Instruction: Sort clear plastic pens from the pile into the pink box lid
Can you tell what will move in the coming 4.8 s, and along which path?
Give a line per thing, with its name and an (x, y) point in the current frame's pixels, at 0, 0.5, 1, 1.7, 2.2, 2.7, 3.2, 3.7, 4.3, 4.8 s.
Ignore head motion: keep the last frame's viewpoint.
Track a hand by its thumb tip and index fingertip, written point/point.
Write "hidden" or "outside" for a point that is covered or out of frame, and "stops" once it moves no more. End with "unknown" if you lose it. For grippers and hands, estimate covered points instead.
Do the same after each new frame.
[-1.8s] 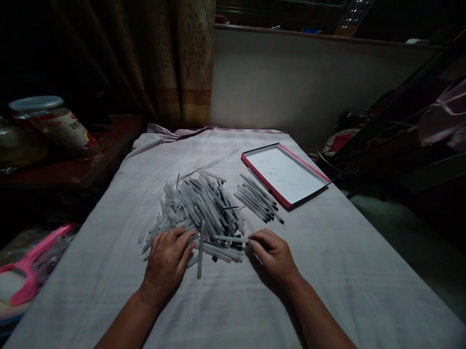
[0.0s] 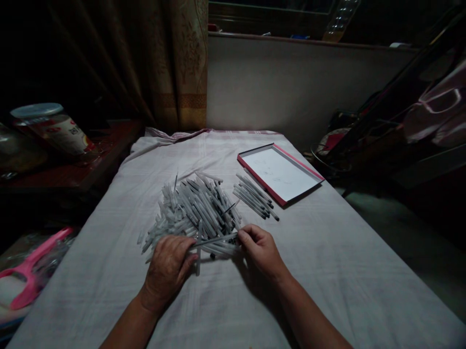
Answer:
clear plastic pen: (216, 239) (213, 240) (214, 241) (216, 242) (214, 240) (217, 245) (193, 237) (197, 240) (187, 237) (193, 242)
left hand: (194, 253)/(196, 242) (191, 252)/(193, 251) (192, 252)/(194, 251) (194, 253)/(195, 252) (192, 252)/(193, 255) (193, 254)/(195, 253) (171, 247)/(173, 246) (171, 249)/(174, 246) (163, 247)/(167, 242) (167, 249)/(172, 243)
right hand: (238, 231)/(240, 242) (239, 231)/(236, 231) (239, 231)/(238, 231) (238, 234)/(237, 233) (246, 233)/(244, 233) (239, 241)/(234, 242) (253, 230)/(252, 233) (245, 235)/(241, 233) (245, 234)/(242, 224) (239, 233)/(235, 228)

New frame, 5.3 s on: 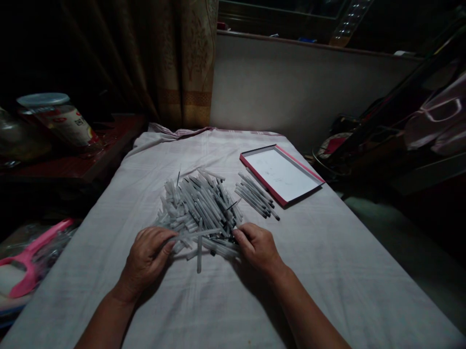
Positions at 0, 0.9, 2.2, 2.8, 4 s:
clear plastic pen: (198, 234) (215, 234) (216, 231) (211, 236) (213, 238)
left hand: (171, 242)/(176, 237) (184, 238)/(189, 228) (186, 242)/(188, 227) (189, 246)/(191, 241) (190, 247)/(192, 242)
right hand: (235, 229)/(237, 241) (240, 233)/(236, 233) (243, 235)/(238, 235) (235, 231)/(232, 229) (235, 231)/(234, 230)

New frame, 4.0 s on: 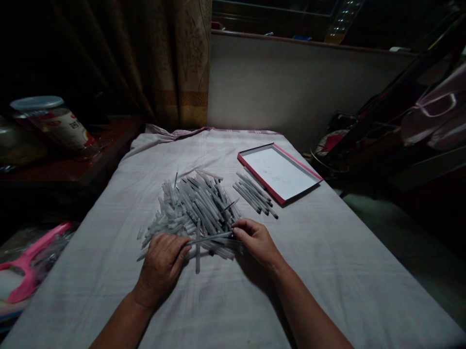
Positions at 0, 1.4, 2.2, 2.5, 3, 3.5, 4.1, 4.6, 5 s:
clear plastic pen: (210, 238) (209, 236) (203, 234) (183, 229) (208, 247) (215, 245) (242, 231) (246, 233) (246, 233)
thin pen refill: hidden hidden (231, 230) (243, 231) hidden hidden hidden hidden hidden
left hand: (188, 248)/(190, 243) (186, 247)/(189, 242) (180, 244)/(182, 239) (163, 237)/(165, 232) (187, 249)/(191, 244) (186, 252)/(189, 256) (186, 245)/(192, 234) (182, 243)/(188, 235) (181, 243)/(187, 233)
right hand: (233, 231)/(232, 230) (236, 231)/(233, 226) (243, 228)/(243, 233) (256, 232)/(256, 234) (229, 241)/(239, 256) (241, 235)/(242, 242) (262, 233)/(258, 233) (258, 214)/(260, 212) (259, 215)/(257, 217)

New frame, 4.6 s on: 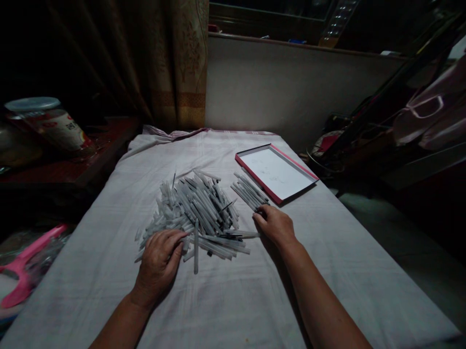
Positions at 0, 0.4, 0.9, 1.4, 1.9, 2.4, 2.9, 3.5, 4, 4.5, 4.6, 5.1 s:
clear plastic pen: (244, 199) (243, 200) (210, 240) (209, 239) (210, 239) (211, 240) (211, 242) (212, 241) (210, 239) (214, 241) (214, 242) (195, 234)
left hand: (180, 244)/(186, 236) (178, 245)/(184, 234) (185, 251)/(187, 244) (183, 251)/(185, 247) (184, 251)/(186, 247) (185, 250)/(188, 247) (188, 251)/(190, 247) (188, 251)/(191, 248) (188, 251)/(189, 251) (190, 253)/(190, 250) (190, 253)/(191, 249) (174, 244)/(173, 240)
right hand: (256, 214)/(257, 213) (256, 215)/(254, 217) (234, 234)/(235, 238) (232, 231)/(233, 239) (235, 234)/(235, 235) (235, 235)/(234, 232) (236, 234)/(234, 234) (237, 236)/(234, 234) (248, 227)/(244, 228) (239, 235)/(234, 236) (239, 235)/(235, 238) (262, 225)/(260, 230)

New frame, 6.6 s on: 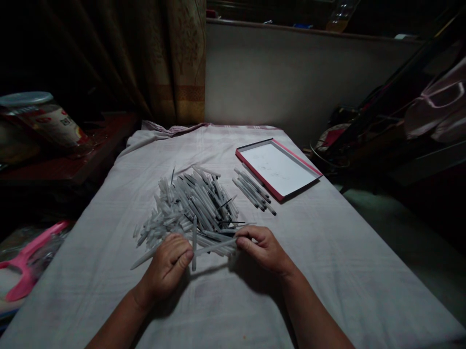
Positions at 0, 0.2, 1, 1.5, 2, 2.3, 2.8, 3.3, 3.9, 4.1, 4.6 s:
clear plastic pen: (215, 246) (246, 214) (241, 231) (241, 231) hidden hidden hidden hidden hidden hidden hidden
clear plastic pen: (245, 193) (245, 193) (245, 192) (240, 203) (253, 201) (238, 220) (207, 239) (205, 240) (207, 244) stops
right hand: (240, 238)/(237, 243) (259, 220)/(255, 220) (256, 207)/(257, 207) (257, 208)/(257, 209) (277, 205)/(279, 206) (266, 217)/(270, 216) (228, 230)/(231, 228) (226, 235)/(226, 230) (228, 235)/(231, 235) (228, 238)/(230, 231) (229, 235)/(230, 236)

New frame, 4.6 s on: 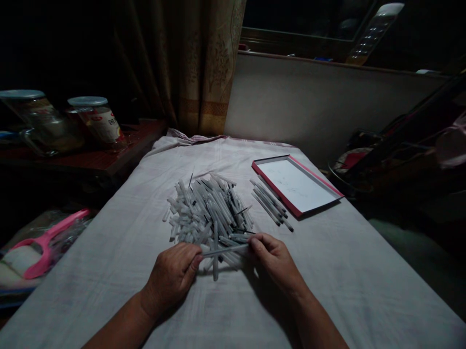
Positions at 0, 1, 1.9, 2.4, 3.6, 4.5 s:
clear plastic pen: (225, 250) (213, 237) (228, 254) (241, 237) (257, 242) hidden
clear plastic pen: (266, 208) (266, 208) (266, 208) (266, 208) (267, 208) (229, 244)
left hand: (200, 257)/(201, 259) (190, 245)/(191, 242) (205, 260)/(208, 254) (187, 246)/(180, 268) (185, 237)/(189, 229) (199, 253)/(201, 245)
right hand: (248, 242)/(248, 244) (269, 226)/(270, 230) (253, 242)/(250, 266) (260, 240)/(256, 244) (278, 224)/(278, 224) (250, 242)/(253, 251)

